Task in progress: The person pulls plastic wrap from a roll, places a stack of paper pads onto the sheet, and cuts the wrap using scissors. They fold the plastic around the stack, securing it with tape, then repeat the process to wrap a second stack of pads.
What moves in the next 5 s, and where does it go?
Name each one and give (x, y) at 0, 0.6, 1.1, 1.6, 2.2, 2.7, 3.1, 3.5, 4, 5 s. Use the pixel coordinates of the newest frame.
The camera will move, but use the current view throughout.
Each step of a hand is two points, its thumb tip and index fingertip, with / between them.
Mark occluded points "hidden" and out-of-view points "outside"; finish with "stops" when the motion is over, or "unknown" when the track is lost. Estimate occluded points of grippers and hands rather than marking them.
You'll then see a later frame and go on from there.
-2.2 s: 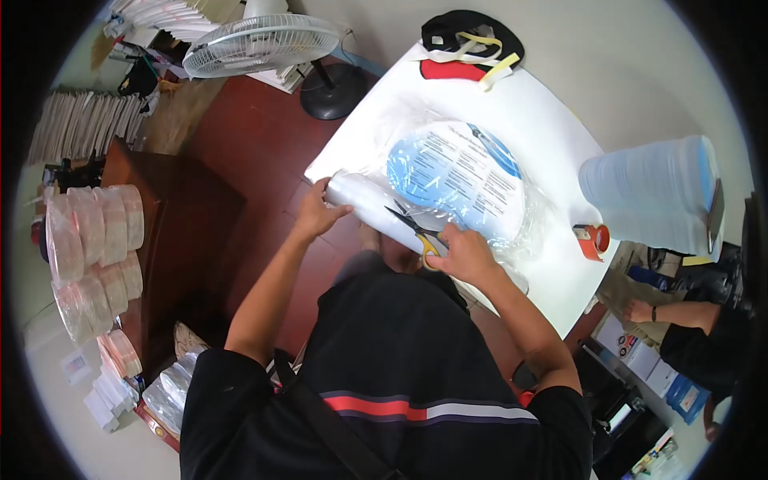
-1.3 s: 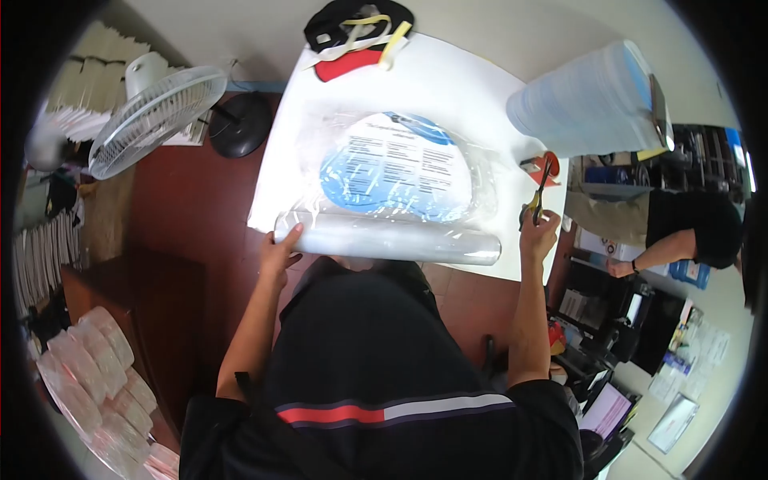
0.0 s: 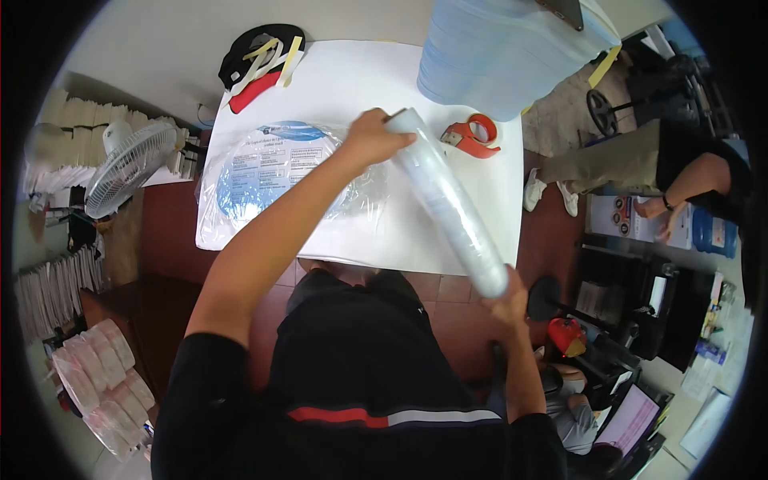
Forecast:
roll of clear plastic wrap: (450, 200) (470, 173) (453, 166) (379, 145) stops
stack of blue-and-white paper pads in plastic wrap: (278, 170) (278, 170) (278, 170) (274, 174) (272, 173) (277, 172) (276, 183) (240, 172) (239, 218) (225, 213)
left hand: (412, 136)/(390, 126) (408, 155)/(397, 145) (228, 257)/(228, 261) (212, 235)/(214, 234) (236, 233)/(255, 235) (218, 212)/(264, 201) (219, 201)/(248, 182) (193, 216)/(218, 191) (200, 262)/(205, 191) (171, 244)/(173, 215)
right hand: (483, 299)/(500, 267) (513, 260)/(531, 221) (494, 227)/(510, 191) (384, 228)/(384, 227) (324, 219)/(324, 212) (258, 113)/(278, 131) (258, 142)/(283, 143) (262, 172)/(262, 111) (298, 247)/(298, 170) (334, 201)/(318, 156)

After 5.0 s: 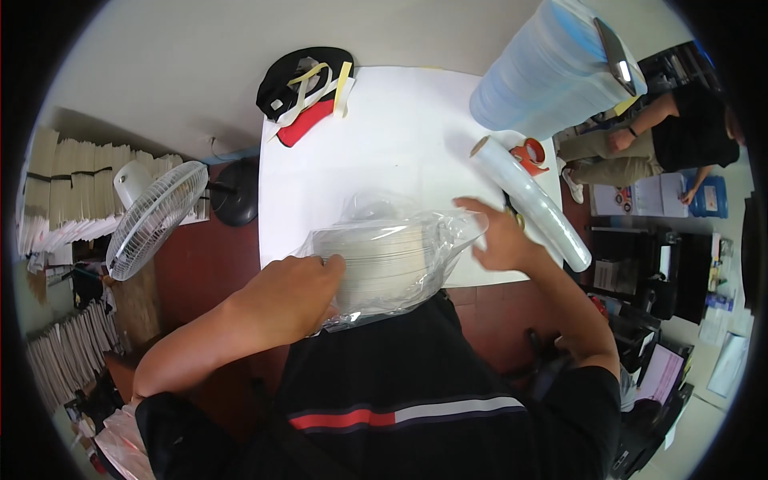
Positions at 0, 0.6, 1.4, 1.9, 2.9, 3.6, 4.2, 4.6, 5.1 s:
stack of blue-and-white paper pads in plastic wrap: (376, 266) (380, 262) (380, 257) (375, 258) (357, 255) (370, 244) (383, 244) (381, 250) (368, 249)
left hand: (330, 314)/(325, 279) (325, 314)/(318, 234) (313, 322)/(320, 227) (310, 317)/(339, 219) (247, 306)/(253, 296) (362, 270)/(388, 254) (362, 263)/(379, 250) (367, 277)/(380, 265) (350, 271)/(356, 217)
right hand: (477, 241)/(462, 203) (476, 334)/(477, 325) (513, 237)/(514, 221) (393, 302)/(374, 249) (374, 297)/(356, 228) (376, 294)/(375, 202) (391, 309)/(388, 306) (375, 324)/(378, 303) (361, 259)/(371, 250)

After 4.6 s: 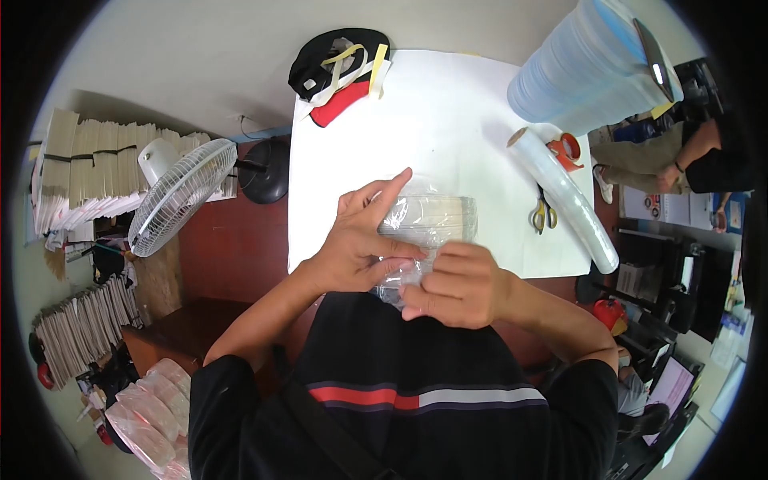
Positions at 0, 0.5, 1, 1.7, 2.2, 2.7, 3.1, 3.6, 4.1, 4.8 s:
stack of blue-and-white paper pads in plastic wrap: (420, 238) (405, 235) (411, 242) (407, 231) (406, 231) (407, 225) (406, 225) (426, 201) (438, 199) (435, 206)
orange tape dispenser: (565, 151) (565, 151) (565, 151) (565, 151) (565, 151) (565, 151) (565, 151) (565, 151) (563, 150) (544, 202)
left hand: (403, 265)/(418, 253) (388, 258)/(397, 202) (411, 300)/(380, 181) (414, 267)/(336, 166) (413, 261)/(359, 181) (408, 249)/(370, 205) (394, 250)/(362, 187) (434, 226)/(446, 211) (409, 201)/(415, 228) (451, 197)/(449, 176)
right hand: (410, 314)/(415, 293) (398, 246)/(411, 238) (398, 255)/(421, 214) (401, 190)/(395, 176) (416, 208)/(405, 199) (419, 229)/(408, 212) (412, 271)/(399, 243) (415, 270)/(411, 253) (570, 165)/(568, 153) (537, 227)/(555, 183)

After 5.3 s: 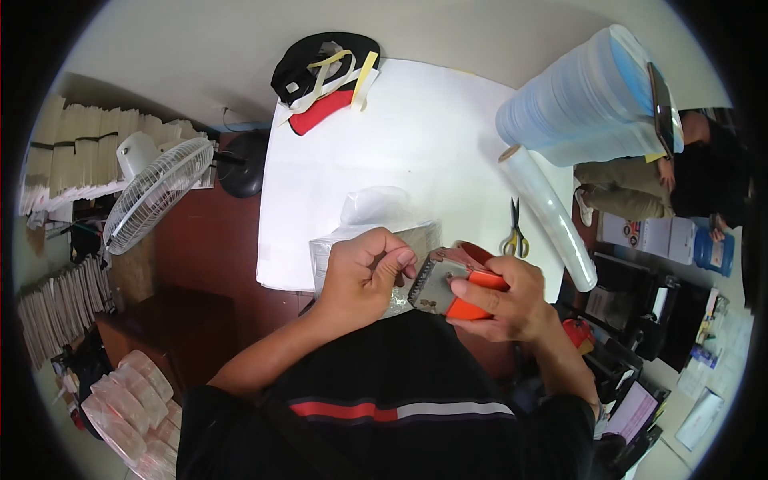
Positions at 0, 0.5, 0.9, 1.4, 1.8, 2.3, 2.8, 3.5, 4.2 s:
stack of blue-and-white paper pads in plastic wrap: (377, 264) (391, 265) (392, 258) (390, 268) (369, 269) stops
orange tape dispenser: (461, 284) (568, 218) (476, 215) (474, 236) stops
left hand: (407, 251)/(406, 263) (404, 278)/(399, 285) (400, 263)/(404, 265) (391, 268)/(394, 273) (341, 260)/(378, 221) (327, 228)/(325, 186) (311, 225)/(338, 194) (353, 265)/(350, 226) (308, 256)/(280, 209)
right hand: (460, 314)/(457, 282) (557, 243)/(562, 219) (465, 232)/(473, 205) (422, 279)/(429, 266) (428, 263)/(435, 257) (409, 314)/(410, 300) (355, 274)/(379, 270) (392, 253)/(430, 203) (427, 200)/(401, 227)

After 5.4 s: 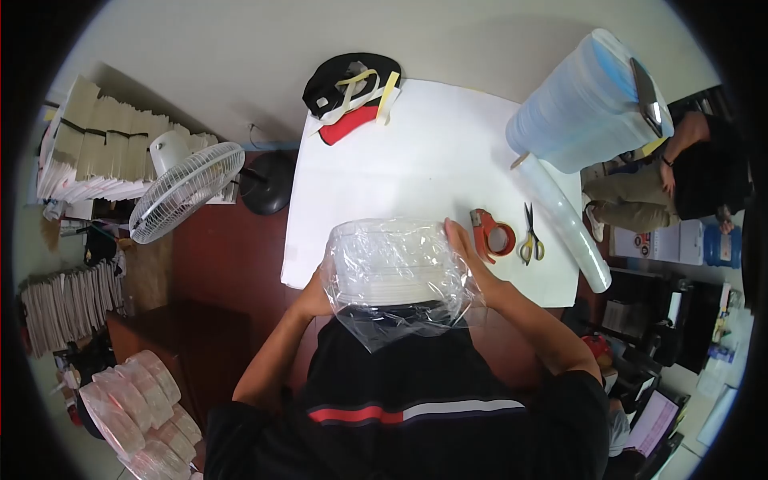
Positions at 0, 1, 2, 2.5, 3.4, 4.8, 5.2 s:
stack of blue-and-white paper pads in plastic wrap: (391, 266) (367, 284) (363, 282) (351, 285) (374, 296) (394, 277) (399, 279)
left hand: (361, 299)/(349, 235) (291, 272)/(287, 266) (326, 361)/(327, 352) (281, 317)/(292, 267) (289, 313)/(307, 250) (314, 306)/(339, 229) (313, 307)/(345, 225)
right hand: (444, 296)/(449, 220) (431, 293)/(422, 259) (403, 318)/(397, 310) (425, 320)/(411, 291) (492, 323)/(494, 216) (437, 295)/(432, 265) (402, 222)/(400, 209)

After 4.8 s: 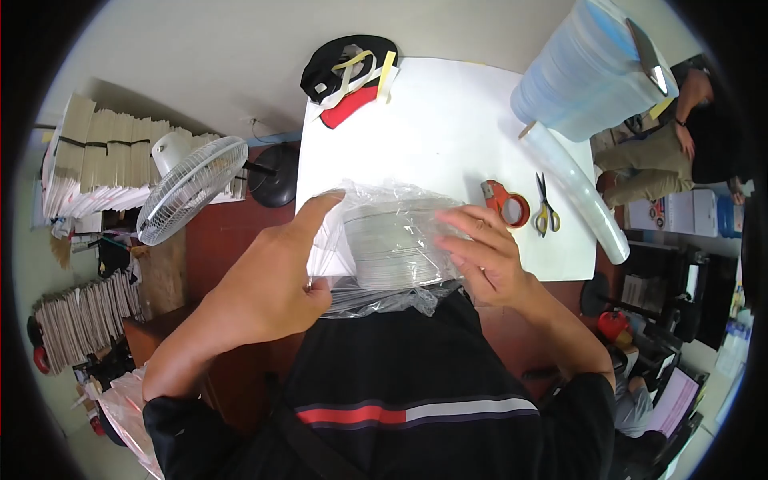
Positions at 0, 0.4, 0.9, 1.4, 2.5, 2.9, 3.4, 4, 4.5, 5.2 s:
stack of blue-and-white paper pads in plastic wrap: (401, 246) (406, 247) (390, 242) (394, 241) (398, 232) (392, 234) (400, 231) (396, 221) (394, 229) (382, 224)
left hand: (316, 281)/(338, 198) (315, 283)/(344, 192) (306, 281)/(320, 196) (309, 282)/(324, 205) (423, 193)/(436, 180) (415, 189)/(436, 180) (394, 257)/(414, 241) (401, 244)/(405, 227) (387, 255)/(405, 251) (382, 258)/(403, 248)
right hand: (450, 265)/(441, 232) (406, 188)/(403, 174) (412, 229)/(428, 233) (428, 255)/(413, 227) (417, 290)/(417, 287) (408, 283)/(395, 273) (427, 275)/(415, 272) (398, 207)/(411, 197) (387, 213)/(411, 162) (383, 203)/(376, 196)

